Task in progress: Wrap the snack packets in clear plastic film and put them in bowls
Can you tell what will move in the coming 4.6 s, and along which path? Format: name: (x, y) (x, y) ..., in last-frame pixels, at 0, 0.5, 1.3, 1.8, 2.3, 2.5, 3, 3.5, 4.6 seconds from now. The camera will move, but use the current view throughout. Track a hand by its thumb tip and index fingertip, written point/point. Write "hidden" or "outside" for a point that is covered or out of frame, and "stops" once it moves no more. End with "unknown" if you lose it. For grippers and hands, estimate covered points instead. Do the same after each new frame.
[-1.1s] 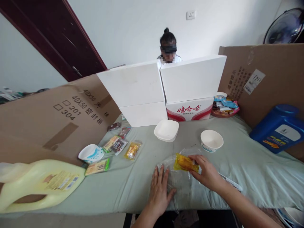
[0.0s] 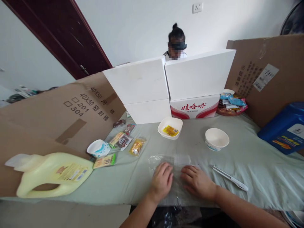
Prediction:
left hand: (170, 173)/(172, 165) (161, 181)/(162, 172) (155, 171)/(154, 171) (165, 168)/(166, 166) (186, 185)/(184, 165) (176, 187)/(173, 164) (155, 193)/(160, 196) (157, 164)/(159, 163) (193, 195)/(191, 176)
right hand: (185, 189)/(179, 178) (193, 190)/(189, 169) (202, 168)/(199, 167) (195, 162)/(195, 159) (189, 173)/(185, 164) (190, 182)/(186, 164) (208, 193)/(203, 192) (201, 166)/(200, 167) (200, 179)/(197, 180)

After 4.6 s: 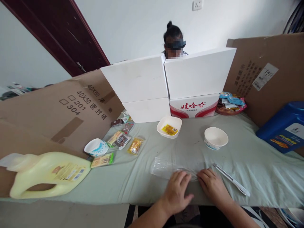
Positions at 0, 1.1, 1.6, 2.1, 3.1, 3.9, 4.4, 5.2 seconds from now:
clear plastic film: (175, 168) (181, 170) (181, 169) (183, 172) (176, 162) (200, 141) hidden hidden
yellow snack packet: (135, 146) (135, 146) (135, 146) (135, 146) (135, 146) (135, 146) (135, 146) (177, 161)
clear plastic film: (136, 146) (136, 146) (136, 146) (136, 146) (136, 146) (136, 146) (136, 146) (176, 158)
white paper bowl with blue pattern: (216, 138) (216, 138) (216, 138) (216, 138) (216, 138) (216, 138) (214, 140) (217, 153)
left hand: (192, 194)/(190, 175) (178, 164)/(177, 166) (177, 164)/(176, 163) (182, 171)/(185, 161) (175, 164)/(177, 162) (175, 165)/(176, 161) (175, 167)/(176, 161) (174, 166)/(177, 158)
right hand: (199, 178)/(196, 178) (190, 182)/(185, 180) (187, 195)/(181, 185) (187, 187)/(182, 186) (180, 157)/(179, 156) (204, 142)/(200, 140) (210, 139)/(211, 141) (224, 177)/(223, 169)

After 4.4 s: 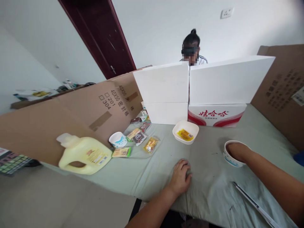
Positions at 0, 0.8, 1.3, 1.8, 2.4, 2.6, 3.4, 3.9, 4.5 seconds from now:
yellow snack packet: (151, 145) (192, 169) (200, 183) (200, 181) (198, 184) (199, 186) (191, 181) (201, 181) (201, 179)
clear plastic film: (152, 146) (191, 164) (200, 182) (200, 181) (197, 181) (199, 185) (189, 182) (188, 185) (195, 176)
white paper bowl with blue pattern: (236, 154) (239, 170) (234, 158) (244, 143) stops
white utility knife: (257, 206) (257, 206) (257, 206) (257, 206) (207, 187) (226, 189) (251, 198) stops
left hand: (188, 174)/(190, 168) (188, 173)/(191, 165) (194, 196)/(200, 186) (193, 194)/(201, 187) (195, 196)/(202, 192) (196, 192)/(197, 183) (184, 183)/(185, 175) (199, 207)/(202, 209) (195, 187)/(201, 173)
right hand: (231, 152)/(232, 155) (246, 199)/(245, 189) (236, 171)/(234, 169) (241, 176)/(240, 172) (209, 191)/(200, 186) (229, 192)/(220, 186) (209, 188)/(205, 186) (213, 193)/(208, 192) (213, 185)/(206, 181)

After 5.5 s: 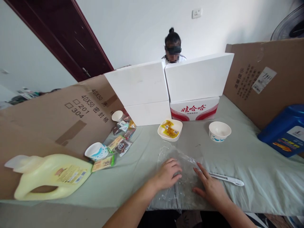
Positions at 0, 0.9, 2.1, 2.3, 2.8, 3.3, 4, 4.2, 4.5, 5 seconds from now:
clear plastic film: (181, 177) (180, 189) (182, 175) (182, 176) (172, 183) (178, 179) (175, 177) (174, 174) (174, 170) (178, 170)
left hand: (180, 175)/(182, 172) (161, 187)/(162, 189) (175, 181)/(179, 174) (174, 184)/(176, 172) (154, 177)/(153, 170) (180, 197)/(179, 174) (149, 186)/(153, 185) (151, 172)/(154, 171) (153, 168)/(154, 164) (178, 180)/(179, 168)
right hand: (197, 187)/(193, 170) (199, 184)/(197, 186) (196, 167)/(194, 161) (197, 164)/(196, 159) (184, 182)/(180, 168) (185, 183)/(183, 166) (199, 195)/(196, 190) (196, 172)/(195, 174) (194, 164)/(194, 162) (194, 164)/(193, 163)

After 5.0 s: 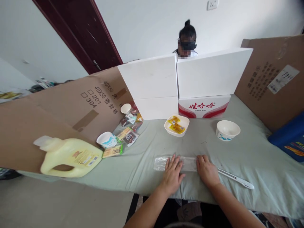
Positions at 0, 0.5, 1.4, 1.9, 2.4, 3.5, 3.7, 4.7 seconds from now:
clear plastic film: (183, 164) (185, 163) (184, 162) (185, 161) (188, 159) (184, 169) (184, 168) (187, 162)
left hand: (182, 173)/(183, 162) (186, 175)/(185, 160) (173, 167)/(164, 156) (165, 164)/(163, 162) (176, 158)/(170, 152) (182, 161)/(179, 161) (181, 161)/(176, 164) (178, 159)/(178, 160)
right hand: (198, 160)/(197, 158) (205, 160)/(202, 153) (194, 168)/(200, 155) (207, 161)/(208, 153) (205, 157)/(204, 154) (190, 181)/(190, 173) (190, 171)/(194, 171) (195, 170)/(194, 158)

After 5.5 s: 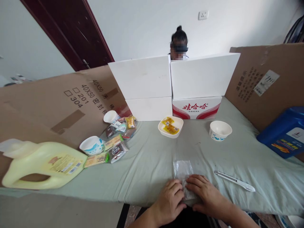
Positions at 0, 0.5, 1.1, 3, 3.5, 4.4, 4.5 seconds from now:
white utility knife: (235, 181) (235, 181) (235, 181) (235, 181) (235, 181) (235, 181) (219, 178)
dark brown snack packet in film: (117, 151) (117, 151) (117, 151) (117, 151) (120, 150) (182, 180) (183, 181)
left hand: (187, 204)/(186, 198) (184, 208)/(183, 199) (182, 169)/(182, 171) (175, 167)/(176, 164) (127, 153)/(121, 143) (171, 165)/(170, 159) (172, 171)/(173, 164)
right hand: (194, 211)/(185, 187) (197, 208)/(186, 195) (191, 176)/(189, 171) (213, 133)/(217, 136) unknown

